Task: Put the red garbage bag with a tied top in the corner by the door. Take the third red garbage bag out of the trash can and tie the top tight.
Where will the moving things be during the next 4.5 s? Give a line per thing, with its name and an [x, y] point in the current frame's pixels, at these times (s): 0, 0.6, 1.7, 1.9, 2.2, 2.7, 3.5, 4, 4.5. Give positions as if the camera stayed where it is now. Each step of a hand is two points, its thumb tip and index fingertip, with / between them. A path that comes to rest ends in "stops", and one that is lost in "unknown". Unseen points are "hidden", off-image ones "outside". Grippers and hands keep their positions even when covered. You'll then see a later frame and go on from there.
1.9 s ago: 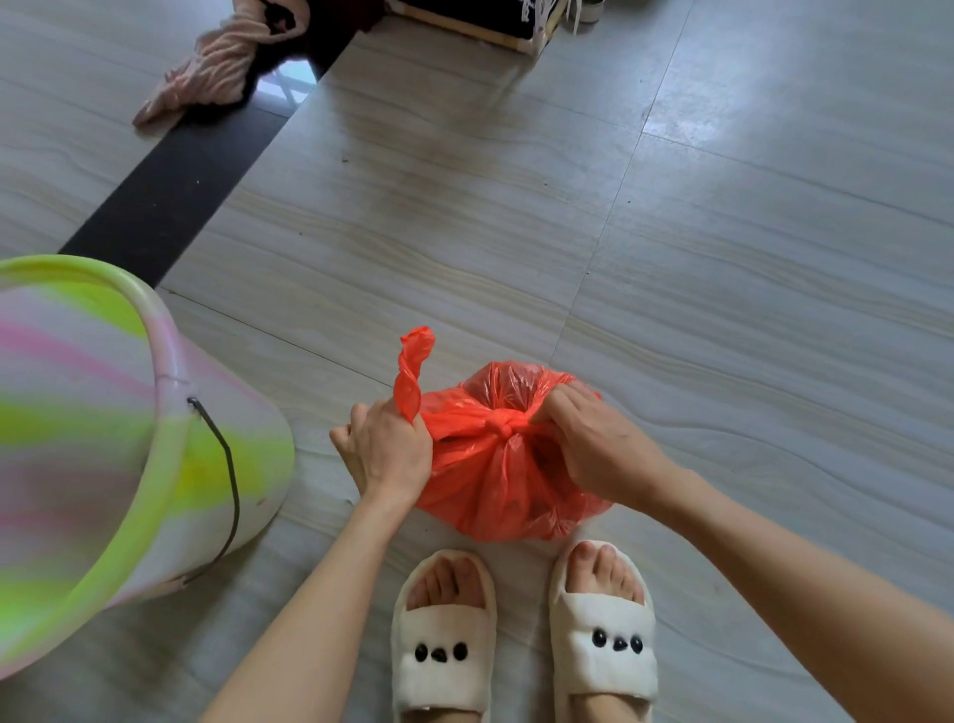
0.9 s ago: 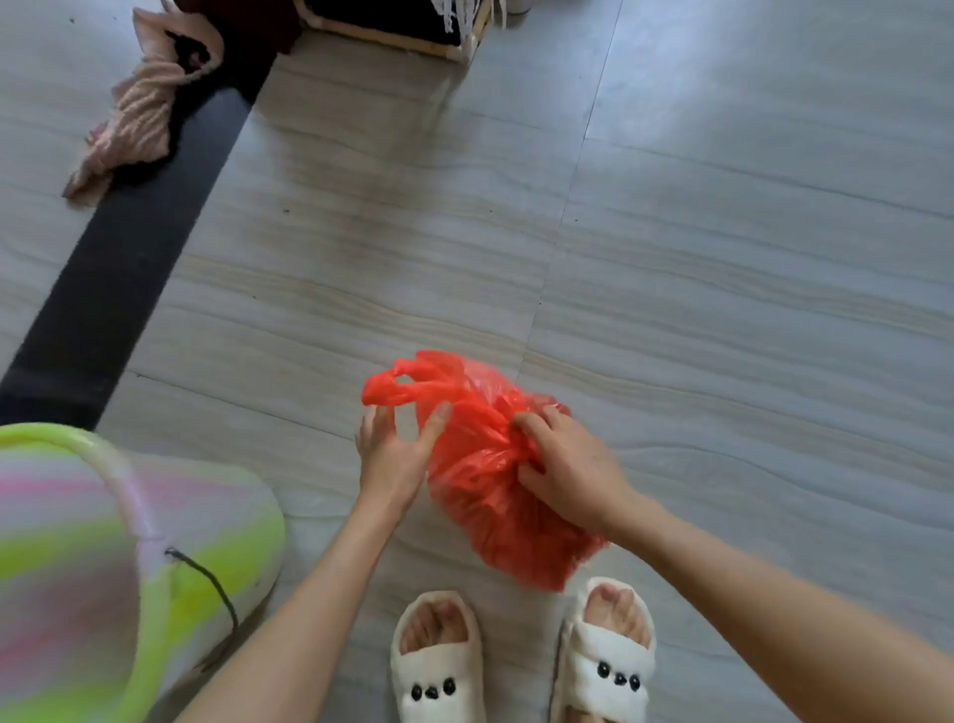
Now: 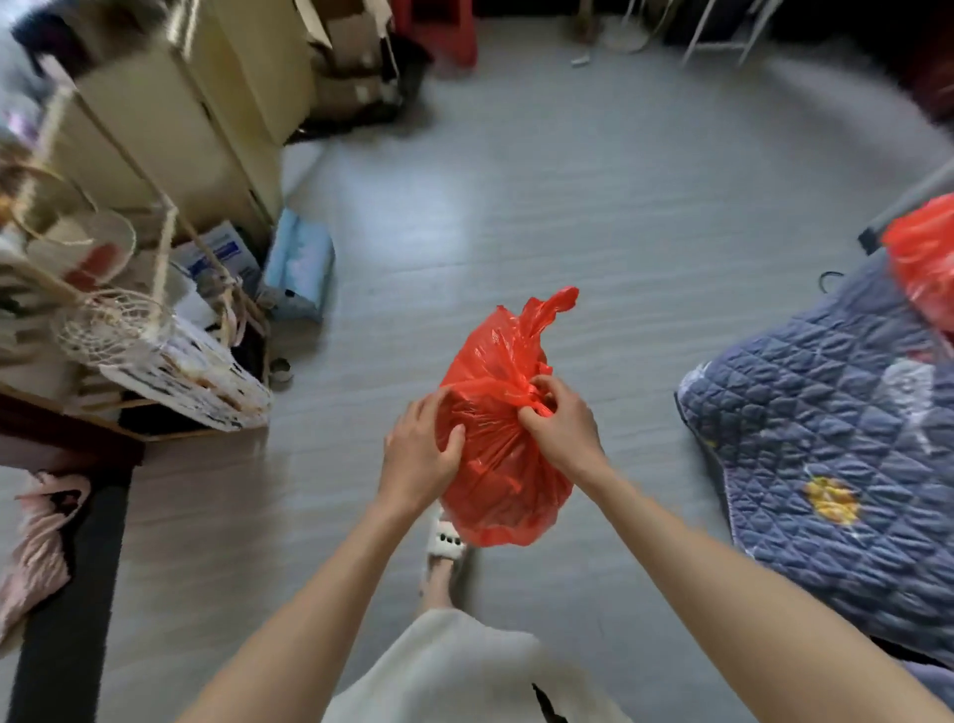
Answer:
red garbage bag: [502, 428] [720, 172] outside outside outside outside outside stops
left hand: [462, 426]/[449, 390] [714, 120]/[699, 127] outside outside outside outside outside outside outside
right hand: [520, 408]/[525, 381] [750, 147]/[755, 139] outside outside outside outside outside outside outside

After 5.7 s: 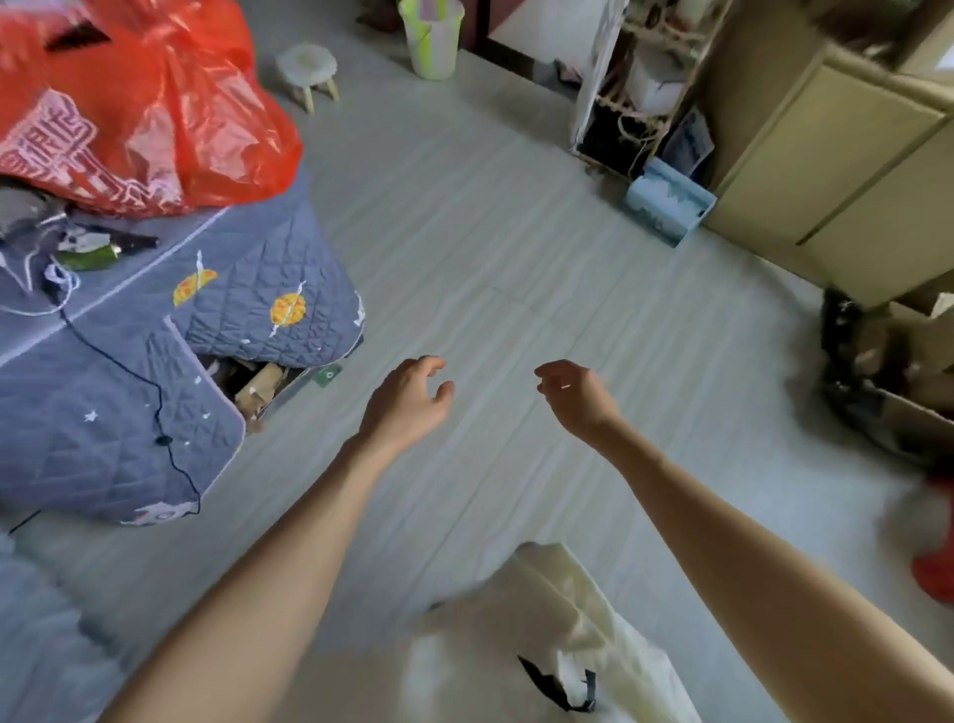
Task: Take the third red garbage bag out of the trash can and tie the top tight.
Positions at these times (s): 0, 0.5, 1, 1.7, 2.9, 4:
left hand: [448, 379]/[441, 359] [457, 100]/[451, 98] outside outside outside outside
right hand: [547, 376]/[532, 369] [516, 112]/[502, 115] outside outside outside outside

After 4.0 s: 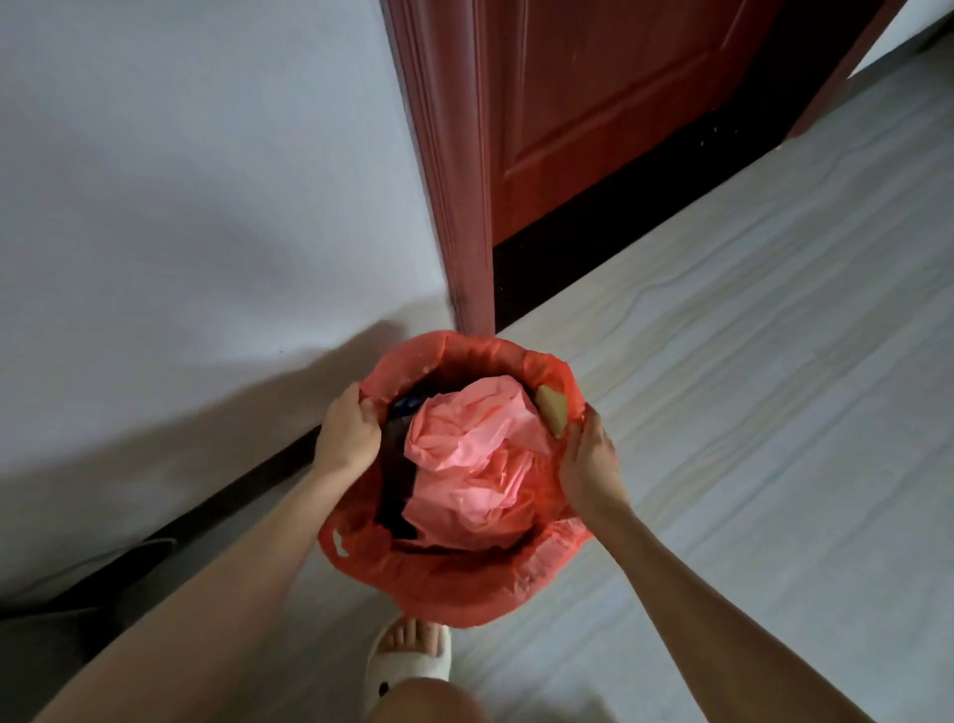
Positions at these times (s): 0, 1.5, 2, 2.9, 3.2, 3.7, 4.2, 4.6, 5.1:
red garbage bag: [462, 474] [515, 516] [520, 505] [535, 520] [517, 520] [489, 481] [393, 617] hidden outside
left hand: [364, 399]/[366, 390] [426, 388]/[433, 394] [410, 394]/[406, 420] [417, 386]/[454, 334] [381, 326]/[427, 310] [389, 337]/[397, 332] outside unknown
right hand: [577, 426]/[582, 407] [689, 461]/[689, 464] [688, 431]/[668, 433] [707, 406]/[717, 447] [756, 371]/[738, 384] [891, 363]/[849, 346] unknown

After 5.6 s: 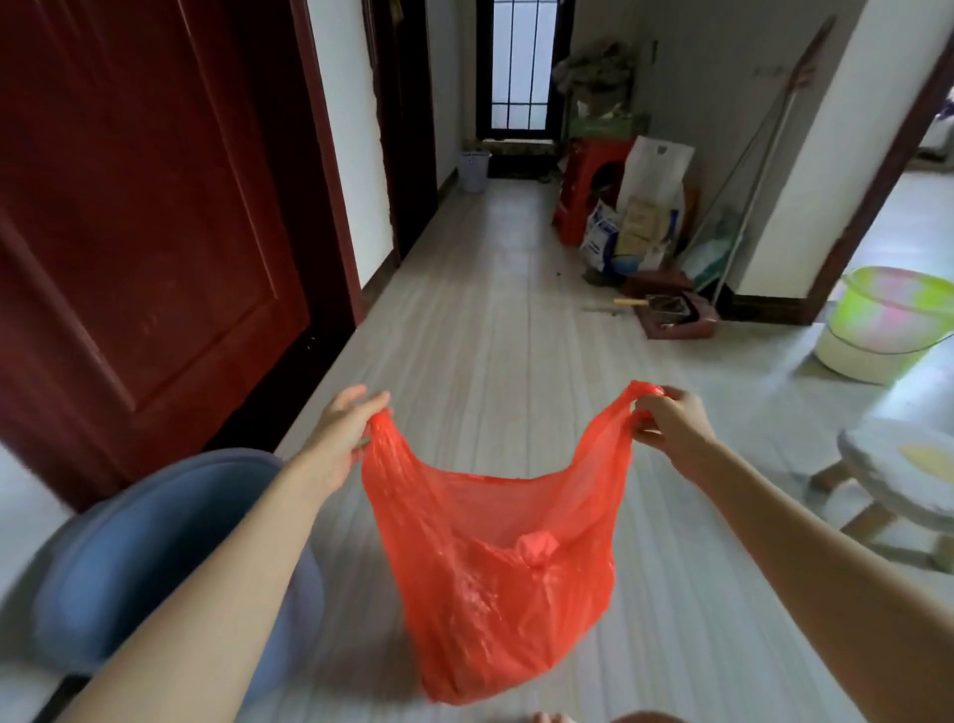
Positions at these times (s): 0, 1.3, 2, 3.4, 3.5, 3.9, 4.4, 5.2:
red garbage bag: [499, 564] [488, 550] [509, 552] [499, 577] [500, 598] [498, 617] [502, 625] [499, 632]
left hand: [391, 398]/[380, 387] [452, 551]/[440, 536] [476, 506]/[467, 497] [450, 492]/[472, 493] [449, 498]/[474, 502] [480, 553]/[486, 554] [491, 546]/[500, 545] [501, 572]/[504, 570]
right hand: [640, 409]/[625, 398] [586, 489]/[587, 481] [565, 461]/[560, 460] [530, 513]/[528, 522] [521, 539]/[517, 544] [526, 535]/[513, 544] [514, 527]/[515, 562] [522, 571]/[500, 555]

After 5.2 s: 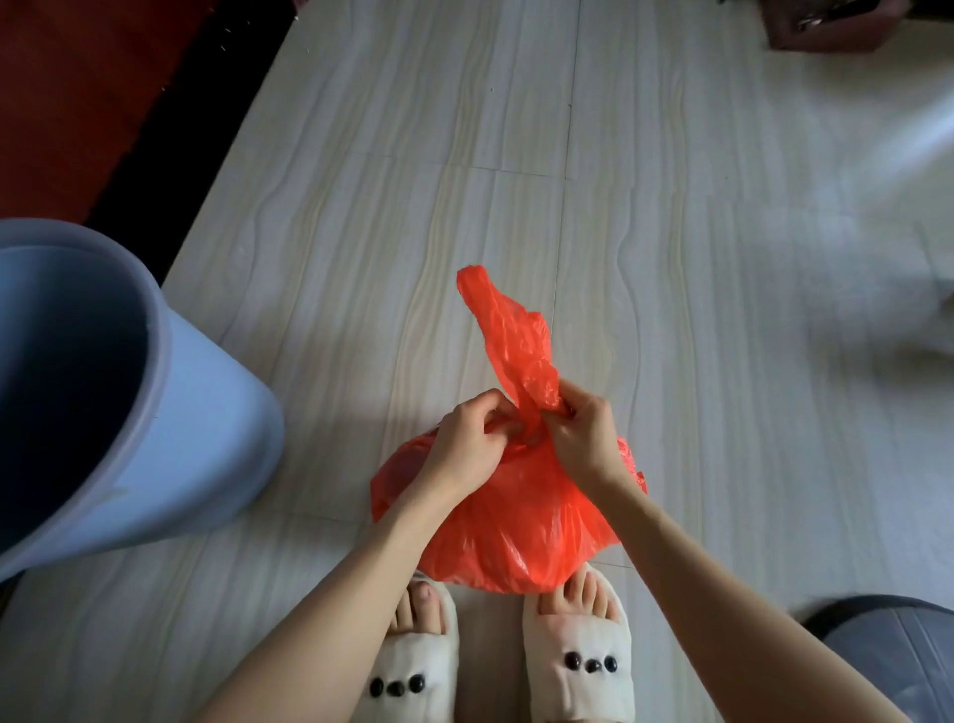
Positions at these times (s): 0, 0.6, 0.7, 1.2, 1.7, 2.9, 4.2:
red garbage bag: [510, 504] [507, 510] [507, 509] [502, 512] [509, 513] [504, 502] [511, 476]
left hand: [517, 423]/[524, 426] [497, 432]/[522, 422] [492, 424]/[511, 414] [491, 403]/[490, 397] [523, 461]/[533, 411] [458, 415]/[480, 410] [369, 454]/[406, 494]
right hand: [549, 420]/[519, 401] [542, 422]/[515, 416] [548, 425]/[515, 414] [554, 426]/[521, 413] [549, 435]/[523, 407] [521, 434]/[526, 405] [630, 437]/[627, 427]

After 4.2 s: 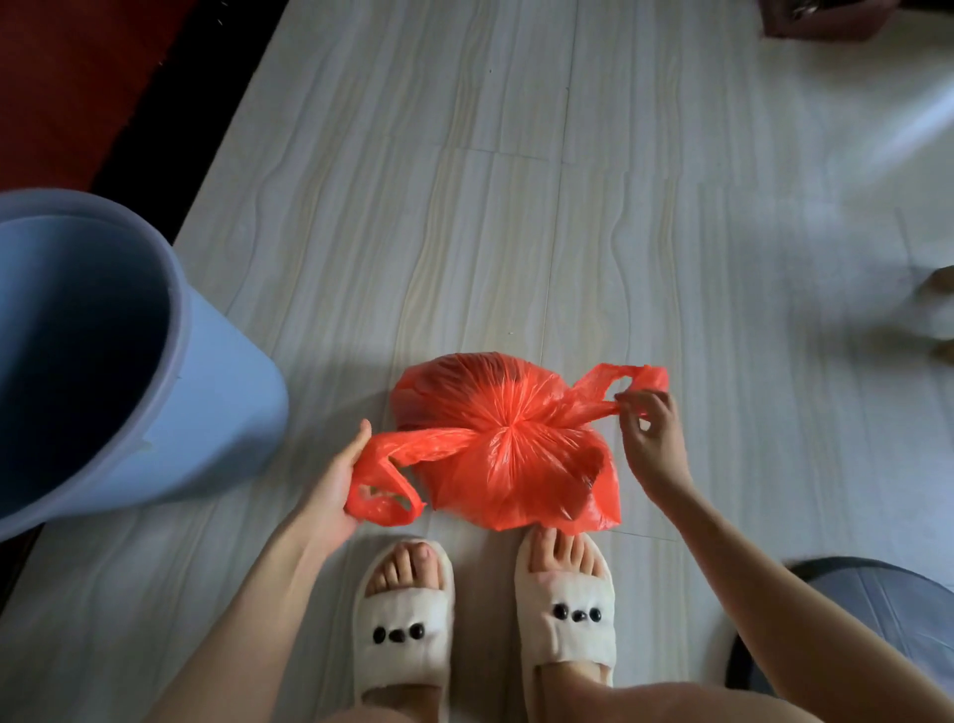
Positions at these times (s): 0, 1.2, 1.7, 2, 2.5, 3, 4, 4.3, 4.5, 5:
red garbage bag: [507, 441] [482, 426] [482, 432] [475, 440] [467, 440] [476, 438] [476, 413] [462, 428] [454, 419] [446, 405]
left hand: [374, 419]/[409, 456] [453, 373]/[415, 315] [464, 373]/[449, 374] [467, 368]/[480, 390] [522, 403]/[483, 391] [458, 374]/[473, 403] [478, 390]/[476, 375] [481, 403]/[471, 390] [452, 416]/[463, 385] [426, 393]/[443, 364]
right hand: [619, 407]/[616, 398] [558, 394]/[542, 398] [558, 393]/[543, 393] [563, 398]/[545, 396] [564, 348]/[554, 344] [527, 398]/[518, 388] [523, 437]/[498, 438] [512, 425]/[493, 398] [523, 416]/[505, 409] [485, 417]/[496, 405]

